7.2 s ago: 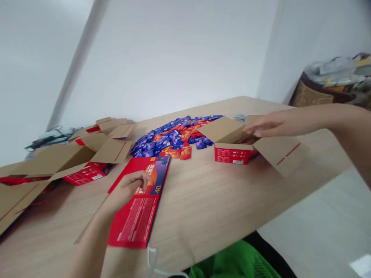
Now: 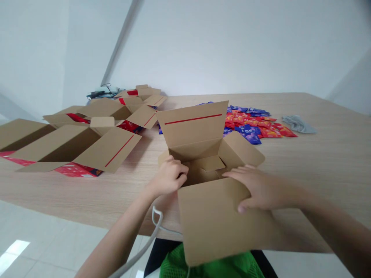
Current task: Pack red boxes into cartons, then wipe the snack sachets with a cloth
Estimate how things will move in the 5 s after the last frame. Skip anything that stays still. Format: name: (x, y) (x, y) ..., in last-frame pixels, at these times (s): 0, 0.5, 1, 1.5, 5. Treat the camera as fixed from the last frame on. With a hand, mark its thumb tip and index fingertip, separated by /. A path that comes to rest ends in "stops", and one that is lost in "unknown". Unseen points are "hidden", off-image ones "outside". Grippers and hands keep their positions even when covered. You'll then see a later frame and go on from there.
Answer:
red printed cardboard box: (209, 181) (202, 177) (201, 181) (193, 178) (185, 92)
left hand: (185, 176)/(181, 183) (190, 141)/(187, 144) (153, 142)/(158, 136) (169, 185)/(179, 189) unknown
right hand: (240, 210)/(224, 180) (227, 194)/(228, 187) (212, 182)/(213, 186) (202, 187)/(203, 182) (194, 114)/(195, 111)

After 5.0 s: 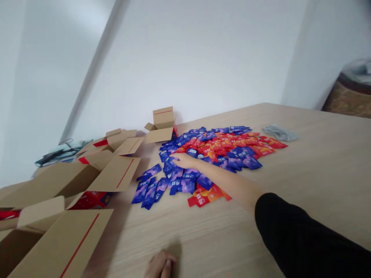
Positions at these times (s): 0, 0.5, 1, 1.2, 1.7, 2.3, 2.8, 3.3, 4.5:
light grey cloth: (279, 134) (275, 130) (271, 126) (267, 135) (265, 186) (240, 193) (230, 171) (267, 208) (240, 241)
red-orange snack sachet: (208, 196) (208, 196) (208, 196) (208, 196) (212, 193) (209, 189) (238, 237) (247, 250) hidden
right hand: (183, 153)/(182, 148) (277, 132)/(281, 127) (278, 127)/(283, 127) (282, 140)/(275, 131) (276, 196)/(269, 185) (252, 197)/(238, 185) (238, 174)/(228, 163) (273, 217)/(254, 202) (232, 259)/(219, 234)

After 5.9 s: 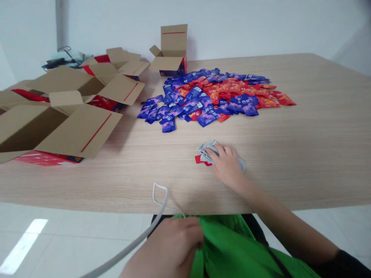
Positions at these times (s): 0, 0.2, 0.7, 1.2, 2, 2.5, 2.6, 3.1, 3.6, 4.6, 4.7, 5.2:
light grey cloth: (217, 154) (220, 157) (219, 156) (214, 142) (221, 139) (219, 142) (226, 142) (230, 138) (220, 144) (211, 143) (213, 141) (238, 144)
red-orange snack sachet: (204, 160) (205, 163) hidden hidden (216, 147) (216, 150) (218, 147) (219, 146) (217, 150) (225, 145) (225, 145) (220, 145)
right hand: (215, 162)/(205, 149) (220, 162)/(209, 150) (213, 162)/(208, 150) (210, 153)/(203, 140) (225, 145)/(214, 132) (219, 148)/(213, 138) (226, 149)/(219, 137) (234, 143)/(224, 129) (222, 150)/(212, 140) (210, 148)/(203, 139) (213, 149)/(206, 138) (239, 151)/(234, 138)

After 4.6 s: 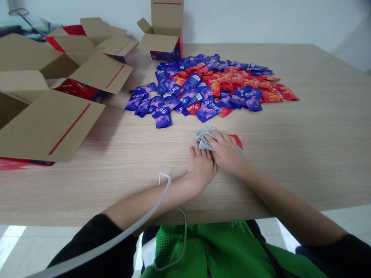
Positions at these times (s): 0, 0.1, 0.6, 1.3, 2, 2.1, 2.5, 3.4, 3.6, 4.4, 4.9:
light grey cloth: (213, 141) (215, 138) (241, 142) (214, 138) (236, 132) (225, 127) (212, 135) (211, 134) (212, 134) (228, 127) (217, 134)
red-orange snack sachet: (228, 144) (228, 143) (222, 143) (226, 144) (223, 142) (222, 143) (225, 142) (215, 145) (225, 142) (221, 141) (218, 143)
right hand: (211, 147)/(204, 136) (215, 147)/(207, 135) (243, 150)/(237, 135) (214, 146)/(206, 134) (241, 139)/(231, 122) (230, 138)/(219, 122) (214, 142)/(205, 132) (218, 139)/(207, 125) (212, 142)/(206, 130) (232, 133)/(219, 117) (221, 141)/(214, 128)

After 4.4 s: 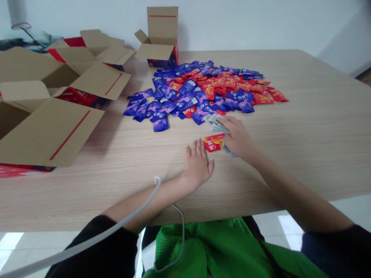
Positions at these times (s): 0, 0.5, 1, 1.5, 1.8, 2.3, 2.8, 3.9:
light grey cloth: (222, 129) (213, 136) (235, 138) (205, 137) (220, 135) (223, 131) (208, 137) (208, 134)
red-orange snack sachet: (216, 143) (214, 145) (219, 143) (223, 140) (216, 144) (217, 143) (213, 147) (217, 143)
right hand: (226, 135)/(213, 121) (217, 143)/(209, 131) (237, 138)/(226, 128) (204, 143)/(196, 135) (224, 142)/(215, 132) (230, 138)/(217, 127) (211, 145)/(202, 135) (211, 141)/(203, 130)

